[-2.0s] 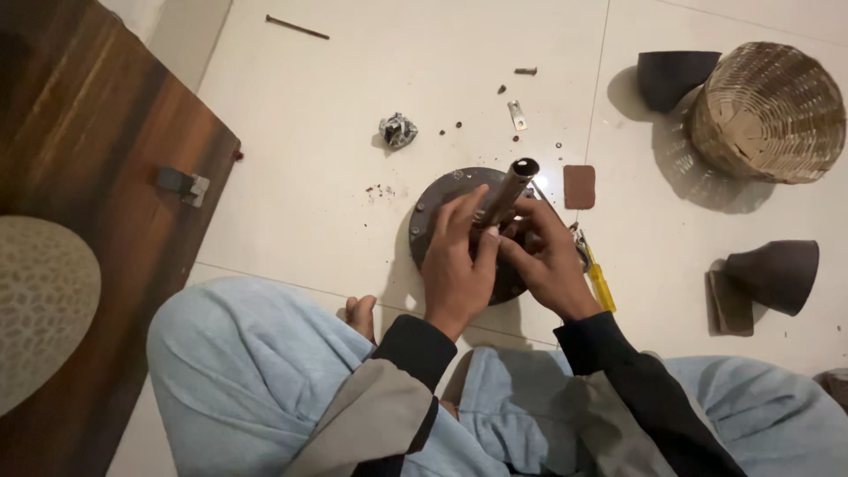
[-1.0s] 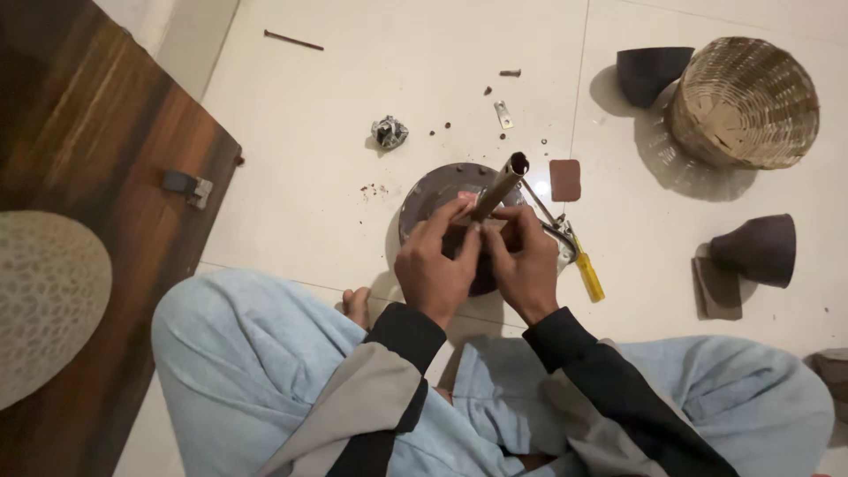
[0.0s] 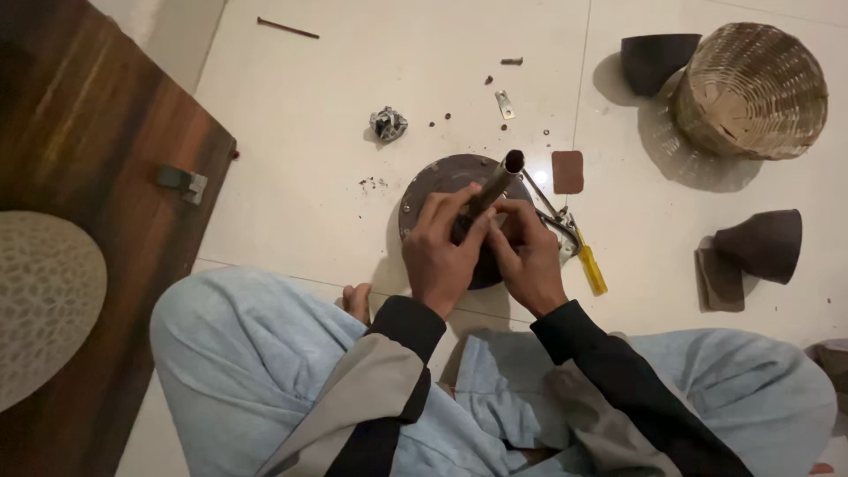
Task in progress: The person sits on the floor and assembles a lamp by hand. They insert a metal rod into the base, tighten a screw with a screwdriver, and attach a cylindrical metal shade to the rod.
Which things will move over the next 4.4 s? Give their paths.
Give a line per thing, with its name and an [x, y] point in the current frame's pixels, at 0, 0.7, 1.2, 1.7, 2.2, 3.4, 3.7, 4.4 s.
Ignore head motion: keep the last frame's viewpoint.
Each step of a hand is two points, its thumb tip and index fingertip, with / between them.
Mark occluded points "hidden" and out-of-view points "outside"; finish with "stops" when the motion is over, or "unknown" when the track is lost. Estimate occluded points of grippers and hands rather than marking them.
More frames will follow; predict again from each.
right hand: [492, 225]/[496, 208] [493, 226]/[495, 211] [493, 227]/[495, 212] [618, 174]/[604, 152] [502, 217]/[497, 207] [587, 209]/[580, 201] [575, 220]/[574, 208] [573, 226]/[571, 216]

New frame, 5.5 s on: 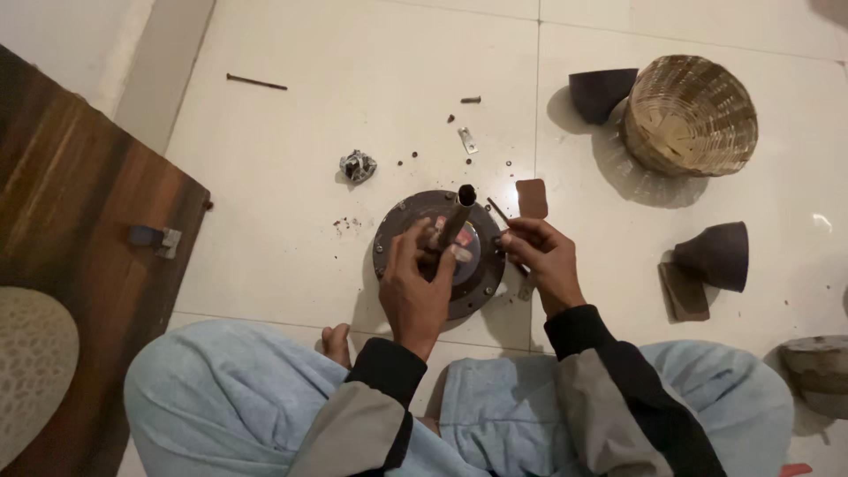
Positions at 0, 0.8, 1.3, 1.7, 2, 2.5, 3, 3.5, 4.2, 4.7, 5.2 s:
right hand: [508, 240]/[507, 227] [471, 250]/[469, 239] [481, 249]/[478, 236] [467, 253]/[466, 238] [471, 252]/[469, 240] [502, 232]/[472, 240] [494, 242]/[476, 240] [492, 244]/[477, 237] [483, 250]/[475, 240] [486, 251]/[478, 239] [534, 227]/[528, 217]

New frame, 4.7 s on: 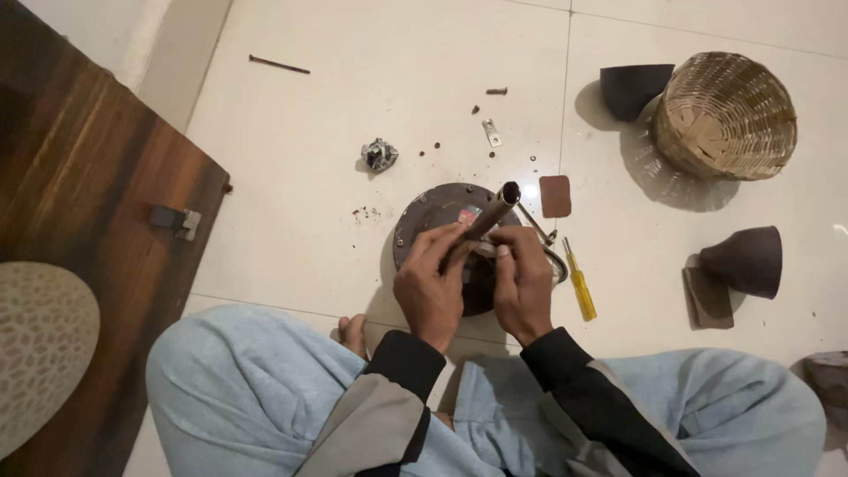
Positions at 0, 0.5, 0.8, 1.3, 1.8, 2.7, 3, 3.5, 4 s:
right hand: [505, 246]/[497, 234] [552, 224]/[547, 214] [576, 233]/[573, 224] [536, 221]/[532, 207] [518, 210]/[517, 204] [494, 240]/[492, 228] [495, 237]/[491, 231] [505, 224]/[489, 236] [524, 233]/[503, 226]

